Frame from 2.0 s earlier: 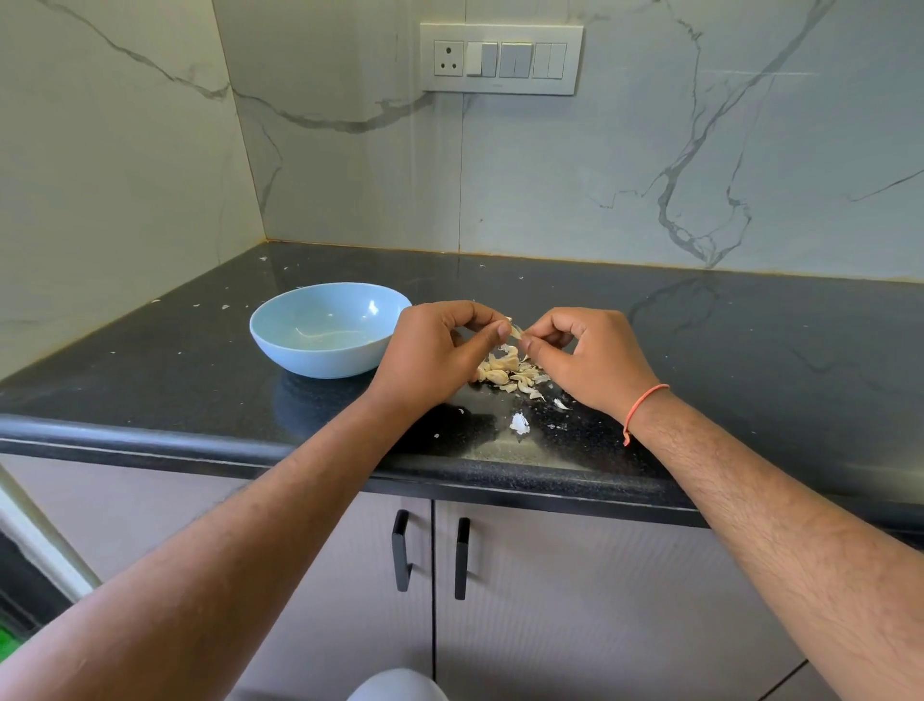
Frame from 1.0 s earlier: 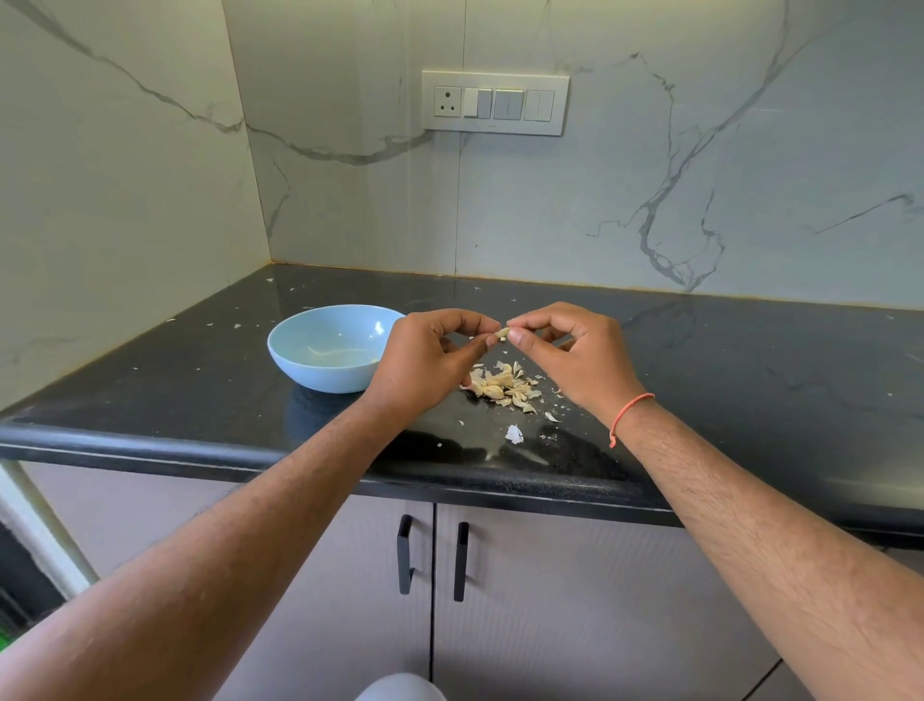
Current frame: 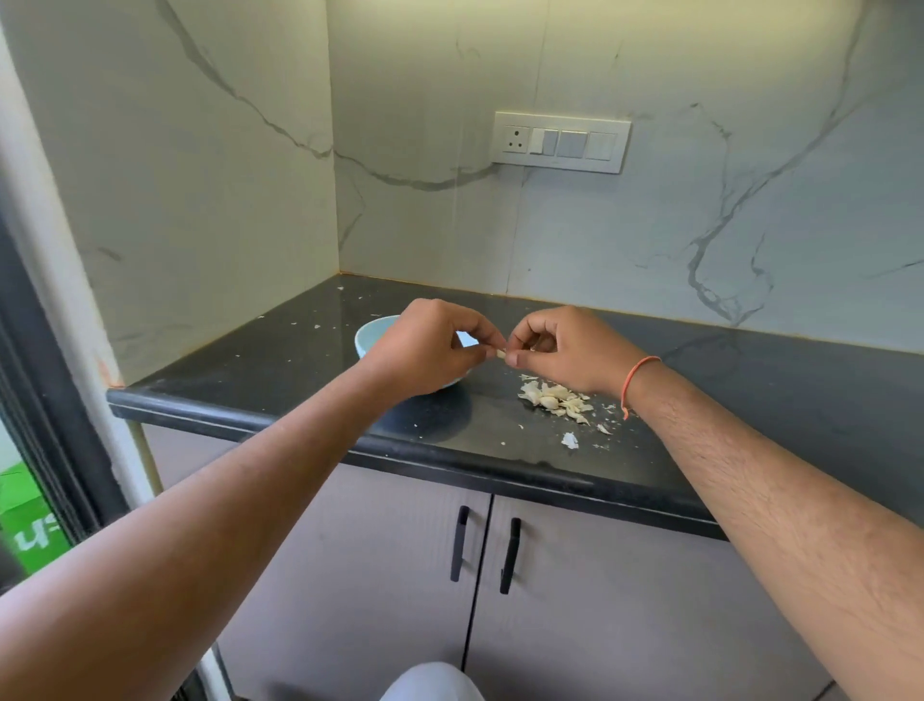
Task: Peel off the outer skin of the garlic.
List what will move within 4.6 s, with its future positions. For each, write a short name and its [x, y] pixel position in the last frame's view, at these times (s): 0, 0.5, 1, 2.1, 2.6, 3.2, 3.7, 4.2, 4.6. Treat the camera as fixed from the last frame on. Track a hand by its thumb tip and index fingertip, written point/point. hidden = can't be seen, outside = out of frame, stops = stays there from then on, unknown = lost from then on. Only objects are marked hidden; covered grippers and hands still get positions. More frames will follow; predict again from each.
small garlic clove: [501, 353] [577, 378] [577, 372] [571, 355] [526, 342] [481, 347] hidden hidden hidden
left hand: [488, 349]/[497, 345] [562, 373]/[567, 351] [568, 374]/[569, 348] [564, 359]/[555, 329] [505, 342]/[502, 318] [457, 325]/[459, 332] [556, 401]/[562, 397] [562, 375]/[564, 372] [563, 388]/[565, 373]
right hand: [504, 357]/[509, 357] [581, 377]/[582, 380] [587, 373]/[582, 375] [570, 358]/[580, 363] [526, 346]/[533, 352] [486, 343]/[480, 344] [569, 408]/[567, 400] [572, 389]/[572, 372] [574, 388]/[573, 383]

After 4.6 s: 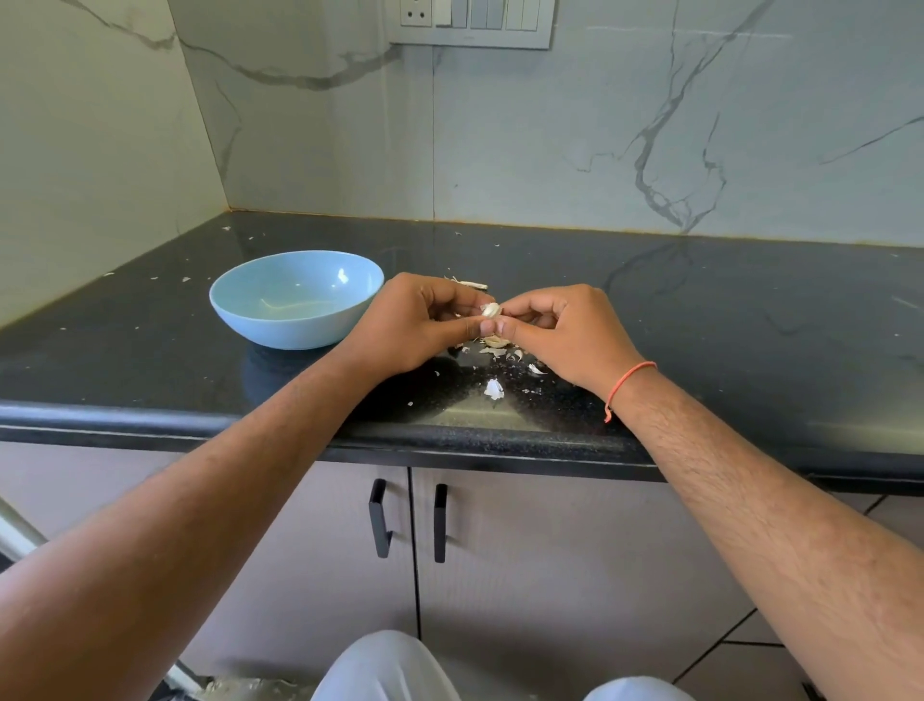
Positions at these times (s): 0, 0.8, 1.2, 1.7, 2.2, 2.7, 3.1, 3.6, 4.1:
pale garlic clove: [491, 311] [487, 300] [478, 333] [468, 324] [487, 317] [485, 312] [514, 305] [497, 317] [496, 318]
left hand: [485, 325]/[488, 306] [480, 307]/[479, 301] [463, 336]/[484, 321] [460, 323]/[478, 310] [478, 319]/[481, 305] [472, 323]/[475, 305] [474, 324]/[480, 314] [485, 327]/[487, 321] [476, 321]/[483, 317]
right hand: [499, 323]/[498, 317] [512, 298]/[505, 290] [514, 335]/[514, 337] [525, 319]/[515, 319] [494, 331]/[493, 315] [488, 329]/[492, 310] [510, 310]/[516, 298] [498, 324]/[497, 304] [494, 327]/[497, 314]

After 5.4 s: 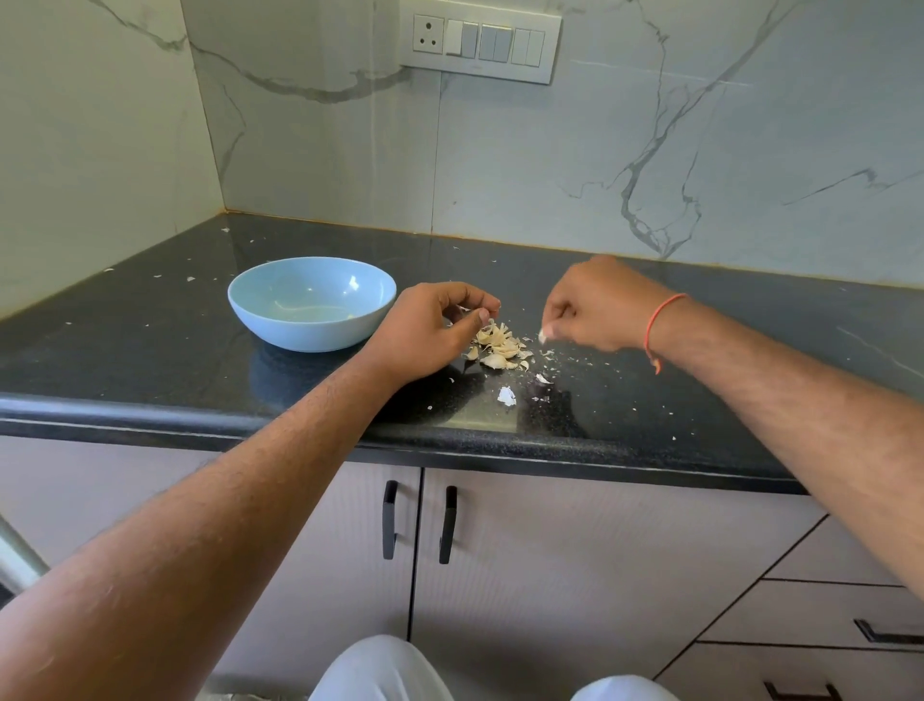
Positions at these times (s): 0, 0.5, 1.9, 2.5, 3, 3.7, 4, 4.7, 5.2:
pale garlic clove: [543, 337] [541, 324] [503, 318] [502, 316] [501, 315] [506, 327] [503, 321] [498, 324] [486, 312]
left hand: [482, 313]/[492, 306] [479, 312]/[491, 306] [494, 322]/[498, 320] [492, 316]/[495, 323] [489, 321]/[489, 329] [504, 333]/[507, 319] [493, 319]/[499, 308] [491, 327]/[487, 330] [477, 316]/[480, 311]
right hand: [545, 327]/[547, 333] [535, 327]/[542, 334] [505, 327]/[505, 315] [500, 329]/[507, 324] [504, 327]/[507, 323] [506, 339]/[517, 346] [509, 322]/[504, 320] [501, 330]/[501, 318] [512, 318]/[506, 310]

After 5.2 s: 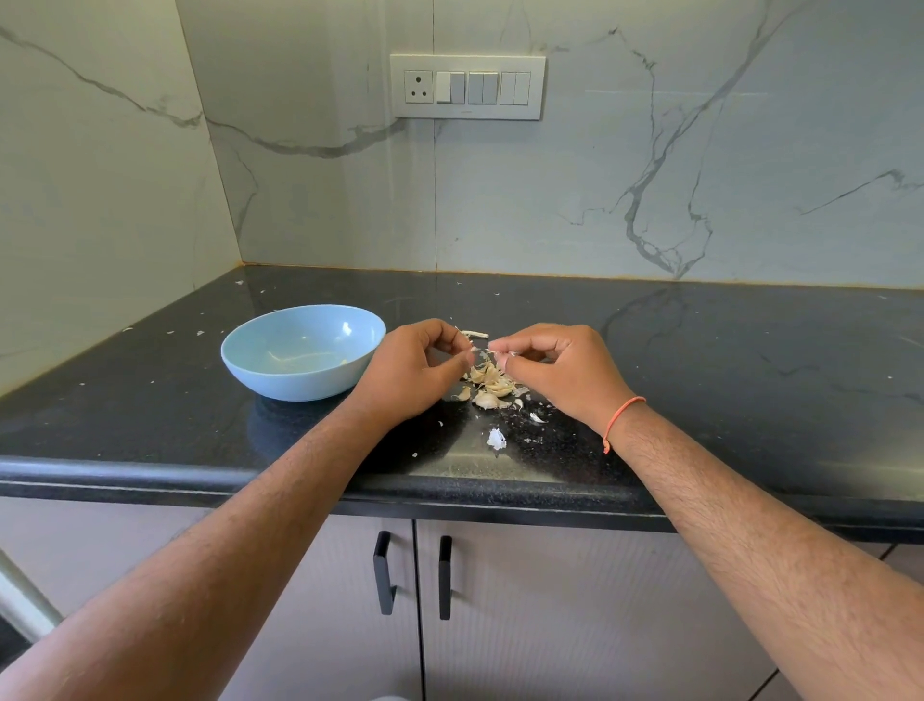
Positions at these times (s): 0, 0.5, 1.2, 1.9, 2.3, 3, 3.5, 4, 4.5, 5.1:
pale garlic clove: [475, 351] [484, 358] [484, 355] [470, 356] [480, 355] [485, 350] [487, 358] [491, 364] [487, 360] [489, 354]
left hand: [466, 355]/[468, 351] [482, 354]/[485, 349] [470, 349]/[472, 357] [467, 347]/[467, 353] [470, 338]/[472, 352] [458, 338]/[460, 347] [482, 360]/[484, 351] [496, 378]/[489, 359] [477, 353]/[473, 356] [460, 356]/[467, 344]
right hand: [501, 356]/[494, 348] [490, 368]/[492, 346] [493, 361]/[491, 368] [493, 364]/[491, 366] [485, 371]/[488, 355] [495, 360]/[494, 354] [492, 370]/[493, 363] [493, 375]/[496, 367] [494, 369]/[493, 361] [499, 360]/[496, 358]

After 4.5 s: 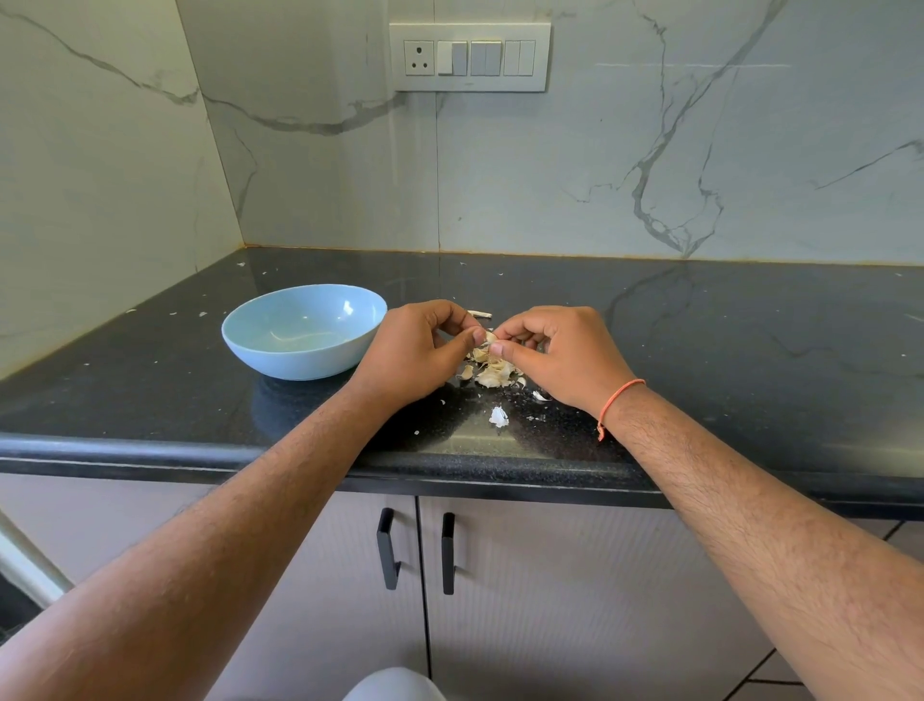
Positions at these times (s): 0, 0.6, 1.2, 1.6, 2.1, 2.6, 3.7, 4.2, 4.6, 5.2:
left hand: [479, 331]/[475, 334] [463, 334]/[469, 323] [483, 338]/[488, 334] [481, 335]/[482, 340] [473, 353]/[484, 339] [482, 333]/[487, 329] stops
right hand: [496, 347]/[496, 339] [502, 338]/[498, 336] [496, 337]/[493, 338] [496, 338]/[493, 340] [505, 327]/[501, 329] [499, 331]/[494, 335] [497, 339]/[495, 333] [498, 348]/[497, 334] [498, 340]/[499, 325] [499, 339]/[498, 326]

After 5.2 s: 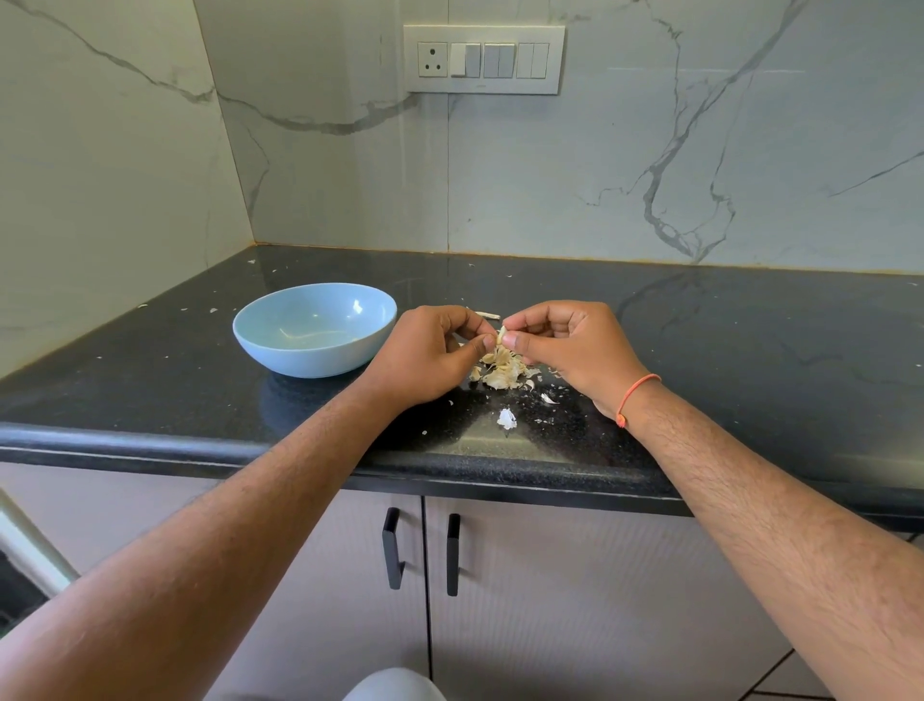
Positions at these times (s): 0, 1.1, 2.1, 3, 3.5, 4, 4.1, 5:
pale garlic clove: [502, 335] [506, 333] [510, 334] [502, 329] [482, 264] [345, 285] [340, 289] [502, 291]
left hand: [490, 341]/[488, 343] [493, 341]/[493, 341] [477, 338]/[480, 334] [496, 333]/[495, 329] [465, 264]/[464, 265] [326, 285]/[329, 289] [323, 289]/[327, 284] [492, 291]/[498, 292]
right hand: [508, 340]/[508, 328] [508, 337]/[510, 326] [513, 340]/[511, 327] [507, 333]/[503, 334] [489, 280]/[489, 279] [352, 293]/[355, 297] [348, 295]/[350, 297] [508, 303]/[511, 286]

